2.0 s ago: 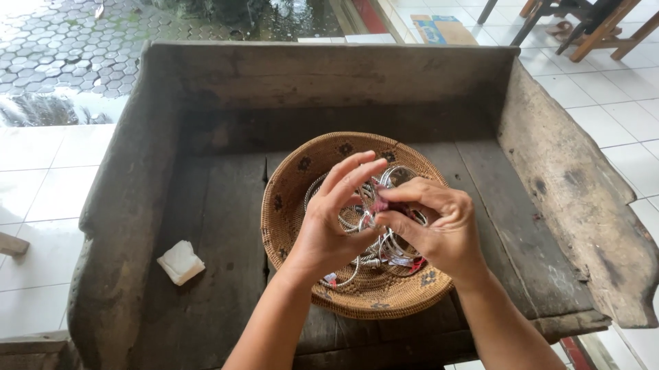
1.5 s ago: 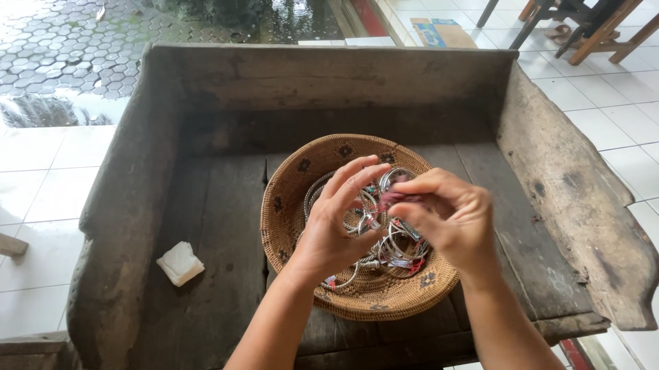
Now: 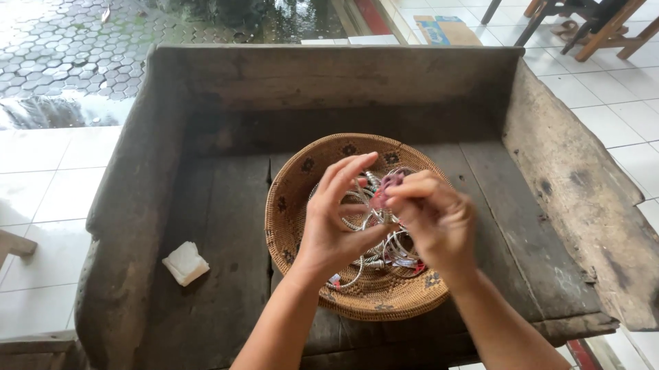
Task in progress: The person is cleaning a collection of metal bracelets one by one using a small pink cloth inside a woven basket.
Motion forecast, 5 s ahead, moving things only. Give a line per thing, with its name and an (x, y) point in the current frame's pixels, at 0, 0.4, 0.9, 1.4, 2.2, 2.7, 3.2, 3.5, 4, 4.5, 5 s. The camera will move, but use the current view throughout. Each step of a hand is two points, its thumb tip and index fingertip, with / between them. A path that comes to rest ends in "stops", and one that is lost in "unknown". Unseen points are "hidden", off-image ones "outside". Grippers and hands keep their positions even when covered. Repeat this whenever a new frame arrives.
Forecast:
small pink cloth: (388, 187) (381, 191) (382, 192) (381, 200) (376, 188) (386, 180) (382, 187) (382, 189) (375, 189) (374, 182) (382, 192)
ribbed silver bracelet with tag: (373, 193) (358, 184) (369, 189) (365, 189) (366, 190) (369, 189) (371, 192) (361, 183) (354, 185) (361, 191) (366, 188)
left hand: (395, 227)/(370, 154) (383, 211)/(343, 146) (389, 222)/(363, 151) (387, 214)/(361, 151) (379, 212)/(367, 152) (385, 214)/(358, 146) (392, 222)/(368, 154) (381, 209)/(340, 139) (371, 203)/(334, 137) (381, 212)/(355, 150) (358, 203)/(354, 154)
right hand: (381, 201)/(381, 198) (383, 207)/(382, 203) (390, 188)/(393, 187) (380, 202)/(384, 199) (381, 187)/(385, 185) (390, 185)/(390, 187) (387, 190)/(392, 187) (386, 193)/(384, 197) (374, 199)/(375, 203) (383, 190)/(385, 185) (391, 198)/(398, 196)

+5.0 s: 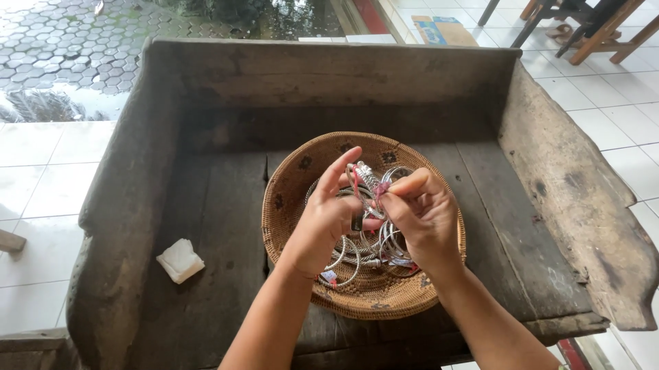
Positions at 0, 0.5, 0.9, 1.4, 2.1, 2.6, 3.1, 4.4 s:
small pink cloth: (380, 191) (351, 207) (353, 198) (346, 196) (354, 187) (360, 199) (348, 191) (353, 202)
ribbed silver bracelet with tag: (364, 187) (332, 196) (332, 193) (334, 195) (336, 183) (339, 192) (332, 189) (336, 194)
left hand: (356, 203)/(351, 153) (313, 164)/(326, 162) (312, 165)/(332, 171) (327, 167)/(331, 168) (343, 174)/(345, 169) (312, 161)/(337, 156) (340, 172)/(347, 162) (313, 168)/(331, 158)
right hand: (388, 197)/(396, 196) (347, 220)/(350, 224) (348, 210)/(349, 211) (350, 208)/(347, 205) (352, 204)/(353, 199) (361, 211)/(362, 209) (346, 206)/(345, 204) (350, 214)/(352, 215)

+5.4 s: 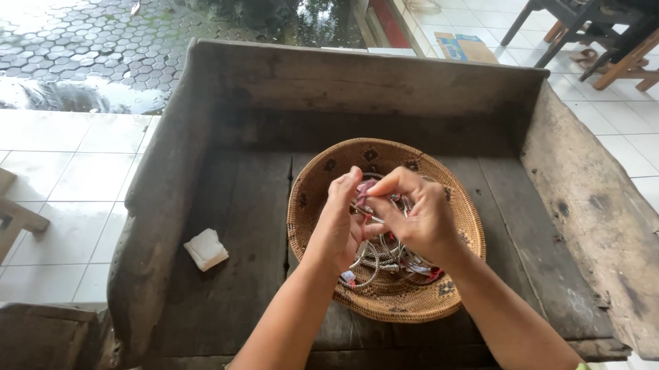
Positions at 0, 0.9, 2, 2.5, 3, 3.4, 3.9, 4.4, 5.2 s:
small pink cloth: (364, 191) (365, 210) (376, 205) (360, 193) (372, 208) (372, 194) (366, 207) (350, 185) (362, 179)
ribbed silver bracelet with tag: (359, 203) (350, 198) (358, 201) (355, 206) (346, 192) (352, 196) (347, 197) (347, 199) (350, 205)
left hand: (353, 169)/(358, 175) (334, 166)/(346, 175) (337, 173)/(357, 182) (347, 177)/(359, 187) (311, 165)/(341, 179) (351, 173)/(348, 180) (324, 163)/(344, 168) (338, 168)/(341, 181) (340, 176)/(347, 193)
right hand: (369, 192)/(371, 186) (368, 218)/(368, 218) (375, 218)/(374, 216) (363, 207)/(357, 204) (372, 220)/(373, 220) (374, 207)/(372, 206) (368, 219)/(369, 222) (352, 193)/(350, 195) (358, 192)/(361, 198)

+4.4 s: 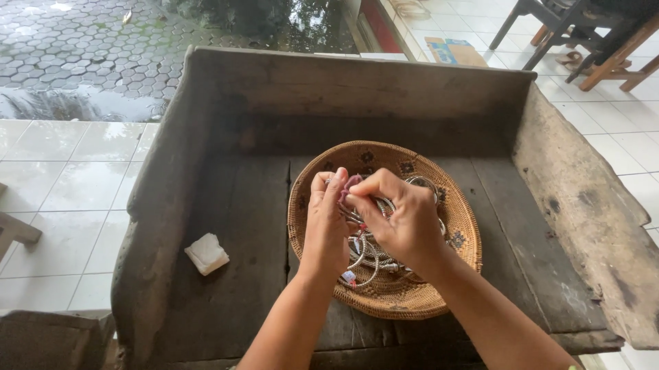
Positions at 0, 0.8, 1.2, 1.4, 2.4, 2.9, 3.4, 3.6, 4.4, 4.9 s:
small pink cloth: (351, 186) (362, 180) (380, 207) (413, 177) (374, 207) (399, 170) (422, 162) (388, 177) (389, 180) (395, 177)
ribbed silver bracelet with tag: (347, 200) (350, 207) (344, 201) (352, 202) (349, 198) (374, 188) (386, 181) (394, 184) (405, 176) (399, 174)
left hand: (338, 170)/(341, 183) (340, 179)/(346, 195) (318, 168)/(335, 194) (322, 168)/(338, 196) (324, 169)/(340, 195) (340, 172)/(365, 181) (373, 187)/(392, 186) (377, 190)/(388, 209) (389, 195)/(394, 216) (395, 196)/(395, 213)
right hand: (353, 194)/(351, 195) (359, 192)/(362, 199) (379, 217)/(375, 221) (415, 184)/(414, 186) (368, 223)/(372, 225) (399, 166)/(400, 172) (412, 167)/(415, 171) (387, 194)/(370, 183) (398, 200)/(374, 183) (398, 193)/(379, 173)

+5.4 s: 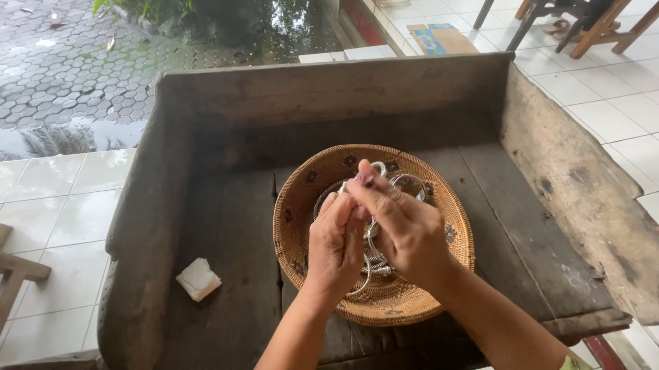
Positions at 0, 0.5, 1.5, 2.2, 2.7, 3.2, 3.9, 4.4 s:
small pink cloth: (364, 181) (386, 165) (395, 167) (380, 177) (368, 190) (375, 181) (383, 178) (391, 170)
ribbed silver bracelet with tag: (369, 179) (388, 192) (380, 189) (373, 200) (388, 196) (369, 202) (372, 191) (374, 194)
left hand: (363, 205)/(370, 223) (391, 224)/(388, 240) (370, 211)/(389, 228) (372, 211)/(384, 231) (387, 229)/(394, 242) (364, 206)/(375, 230) (363, 205)/(380, 218) (366, 205)/(385, 216)
right hand: (373, 201)/(348, 182) (380, 179)/(370, 172) (391, 178)/(384, 174) (378, 199)/(360, 182) (371, 205)/(356, 198) (370, 198)/(357, 190) (380, 182)/(369, 187) (382, 186)/(373, 170)

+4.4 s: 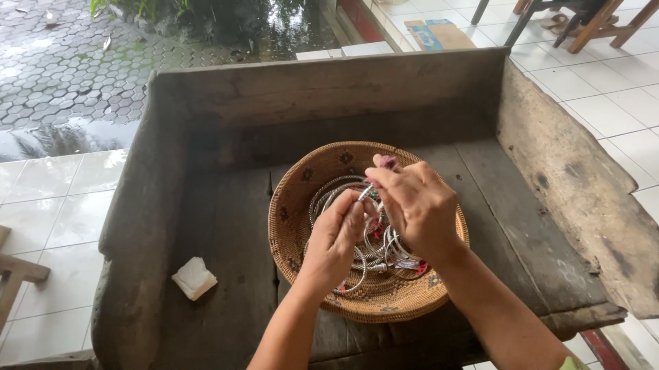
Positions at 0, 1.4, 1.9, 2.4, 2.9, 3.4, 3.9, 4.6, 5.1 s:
small pink cloth: (383, 168) (578, 275) (454, 195) (395, 156) (390, 164) (378, 175) (384, 175) (365, 187) (372, 184)
ribbed silver bracelet with tag: (367, 192) (501, 274) (601, 312) (381, 179) (371, 191) (361, 194) (347, 184) (349, 188) (356, 183)
right hand: (374, 184)/(365, 168) (428, 194)/(418, 176) (476, 174)/(457, 162) (387, 167)/(384, 163) (376, 182)/(368, 168) (377, 182)/(368, 192) (392, 177)/(386, 175) (371, 192)/(366, 183) (371, 191)/(365, 192)

